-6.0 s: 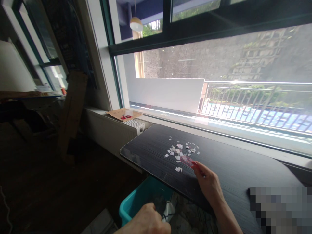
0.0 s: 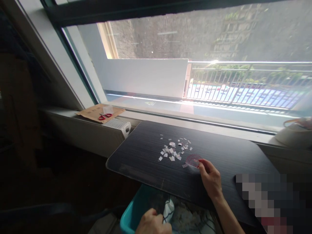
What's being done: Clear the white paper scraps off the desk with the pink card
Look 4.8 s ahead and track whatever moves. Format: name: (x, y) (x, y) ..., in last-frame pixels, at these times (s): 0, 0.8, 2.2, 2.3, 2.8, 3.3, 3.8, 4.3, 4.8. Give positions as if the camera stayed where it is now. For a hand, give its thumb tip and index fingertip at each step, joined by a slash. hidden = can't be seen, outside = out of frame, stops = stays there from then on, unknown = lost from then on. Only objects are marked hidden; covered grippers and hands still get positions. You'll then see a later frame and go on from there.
translucent pink card: (194, 162) (184, 178) (187, 155) (185, 154) (186, 158) (188, 166) (185, 166) (185, 166) (191, 172)
teal bin with striped liner: hidden (178, 216) (164, 211) (163, 211) (162, 211) (162, 213) (160, 216) stops
right hand: (199, 163)/(198, 162) (192, 176)/(189, 176) (192, 158)/(191, 156) (191, 158)/(190, 157) (191, 159)/(190, 158) (195, 168)/(194, 167) (193, 170)/(190, 168) (190, 166)/(187, 165) (198, 175)/(195, 173)

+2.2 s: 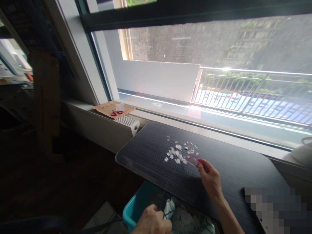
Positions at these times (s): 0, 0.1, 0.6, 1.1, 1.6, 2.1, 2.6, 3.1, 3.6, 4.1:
translucent pink card: (193, 159) (191, 158) (192, 162) (193, 170) (191, 170) (191, 170) (196, 177) (199, 183) (197, 191) (195, 184)
teal bin with striped liner: (166, 212) (165, 211) (164, 211) (164, 214) (162, 216) (161, 215) (160, 215) (162, 218) stops
right hand: (199, 163)/(197, 161) (198, 163)/(196, 162) (197, 163)/(196, 162) (201, 173)/(199, 172) (198, 175)/(195, 172) (196, 170)/(193, 169) (203, 181)/(200, 178) (207, 189)/(204, 186) (206, 191)/(202, 190) (203, 189)/(200, 186)

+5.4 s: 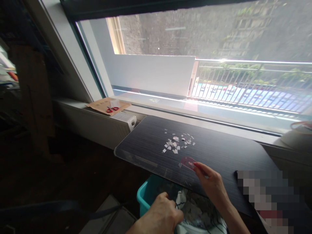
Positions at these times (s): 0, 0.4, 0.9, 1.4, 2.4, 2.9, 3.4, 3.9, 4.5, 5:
translucent pink card: (189, 163) (186, 167) (183, 152) (183, 150) (190, 153) (185, 156) (187, 162) (184, 162) (182, 160) (186, 155)
teal bin with striped liner: (179, 206) (179, 206) (172, 202) (157, 197) (158, 199) (159, 200) (168, 201) (172, 202) (171, 202) (158, 198)
left hand: (175, 232)/(174, 225) outside/(174, 227) (169, 227)/(167, 223) (157, 219)/(154, 219) (156, 222)/(156, 219) (158, 228)/(156, 218) (168, 227)/(165, 218) (171, 228)/(170, 218) (170, 227)/(168, 219) (159, 220)/(155, 215)
right hand: (194, 169)/(192, 166) (192, 172)/(189, 170) (188, 155)/(186, 153) (188, 153)/(185, 153) (195, 156)/(192, 155) (193, 159)/(190, 158) (193, 162)/(190, 162) (190, 167)/(187, 165) (190, 161)/(187, 161) (191, 158)/(189, 157)

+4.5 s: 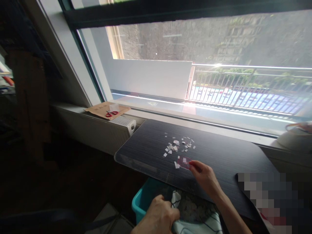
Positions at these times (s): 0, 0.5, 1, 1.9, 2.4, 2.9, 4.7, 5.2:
translucent pink card: (184, 163) (188, 158) (191, 163) (186, 171) (192, 181) (190, 180) (176, 153) (182, 157)
teal bin with striped liner: (174, 207) (161, 204) (158, 205) (156, 212) (161, 209) (161, 209) hidden hidden
left hand: outside/(172, 225) (163, 228)/(158, 222) (159, 226)/(156, 223) outside/(155, 233) (165, 233)/(160, 228) (163, 232)/(159, 227) unknown
right hand: (192, 165)/(189, 164) (193, 161)/(191, 161) (198, 168)/(195, 166) (192, 172)/(188, 173) (200, 184)/(196, 183) (198, 182)/(194, 181) (182, 155)/(180, 156) (187, 157)/(185, 159)

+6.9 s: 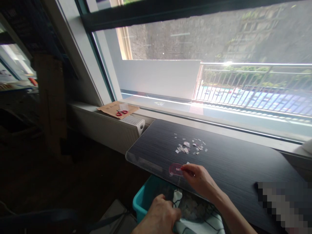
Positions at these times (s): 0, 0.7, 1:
translucent pink card: (176, 170) (176, 179) (193, 171)
right hand: (184, 169)/(180, 171) (187, 178)/(183, 180) (202, 175)/(198, 174)

